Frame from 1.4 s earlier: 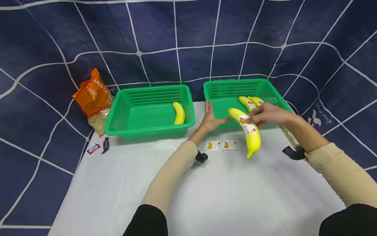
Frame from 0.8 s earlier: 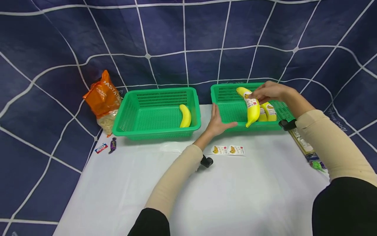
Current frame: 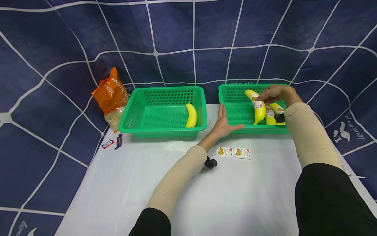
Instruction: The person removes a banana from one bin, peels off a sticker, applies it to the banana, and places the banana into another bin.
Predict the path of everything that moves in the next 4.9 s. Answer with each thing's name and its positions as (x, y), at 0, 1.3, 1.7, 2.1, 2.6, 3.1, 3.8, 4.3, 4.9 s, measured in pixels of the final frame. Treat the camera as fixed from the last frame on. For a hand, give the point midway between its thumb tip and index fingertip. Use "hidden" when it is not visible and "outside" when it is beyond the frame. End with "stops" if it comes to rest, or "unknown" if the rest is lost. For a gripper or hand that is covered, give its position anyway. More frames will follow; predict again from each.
yellow banana: (259, 106) (260, 113) stops
right hand: (256, 100) (260, 110) (261, 110) (261, 109) (261, 106) (257, 107) (247, 109) (240, 113) (225, 112)

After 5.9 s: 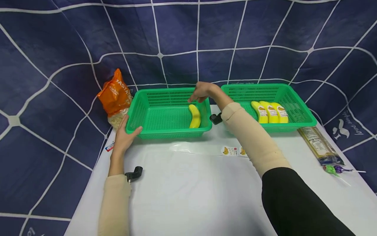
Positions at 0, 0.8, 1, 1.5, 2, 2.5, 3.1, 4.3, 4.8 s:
yellow banana: (196, 116) (196, 116) (194, 116) (192, 117) (192, 118) (192, 116) (195, 109) (230, 150) (235, 182)
right hand: (189, 100) (188, 110) (188, 111) (189, 113) (188, 114) (188, 111) (190, 101) (224, 145) (230, 175)

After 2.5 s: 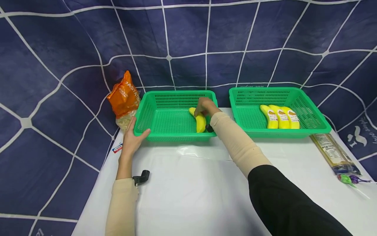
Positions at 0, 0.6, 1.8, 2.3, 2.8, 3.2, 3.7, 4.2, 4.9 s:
yellow banana: (200, 119) (204, 113) (239, 155) (244, 188) (244, 191) (243, 191) (242, 190) stops
left hand: (138, 123) (137, 123) (136, 123) (136, 123) (136, 123) (143, 123) (210, 160) (217, 167) (215, 167)
right hand: (196, 113) (198, 104) (233, 149) (239, 181) (241, 186) (240, 186) (239, 187) (239, 187) (233, 158)

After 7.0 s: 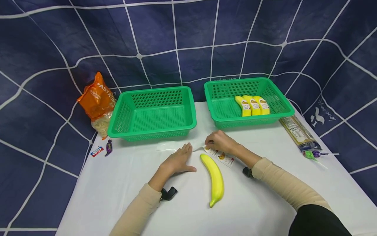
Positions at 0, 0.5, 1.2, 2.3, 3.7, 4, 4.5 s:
white sticker with banana picture: (211, 151) (214, 146) (221, 142) (219, 168) (216, 171) stops
right hand: (204, 148) (208, 144) (220, 140) (215, 160) (210, 165) stops

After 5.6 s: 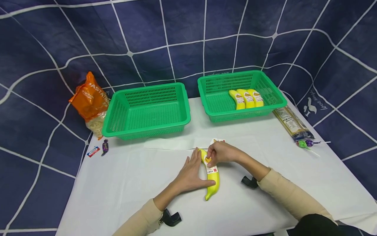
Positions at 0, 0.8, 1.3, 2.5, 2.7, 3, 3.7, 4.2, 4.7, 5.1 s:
right hand: (207, 165) (216, 172) (215, 170) (212, 163) (210, 162) (209, 162) (206, 166) (208, 167) (209, 168) (210, 169)

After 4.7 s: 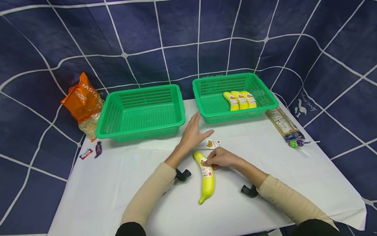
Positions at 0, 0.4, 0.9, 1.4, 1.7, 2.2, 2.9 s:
yellow banana: (208, 176) (209, 177) (210, 178) (212, 176) (221, 167) (238, 139) hidden
white sticker with banana picture: (206, 168) (208, 170) (209, 171) (210, 169) (219, 160) (234, 132) hidden
left hand: (204, 121) (207, 105) stops
right hand: (204, 168) (205, 170) (206, 171) (208, 168) (217, 159) (230, 127) unknown

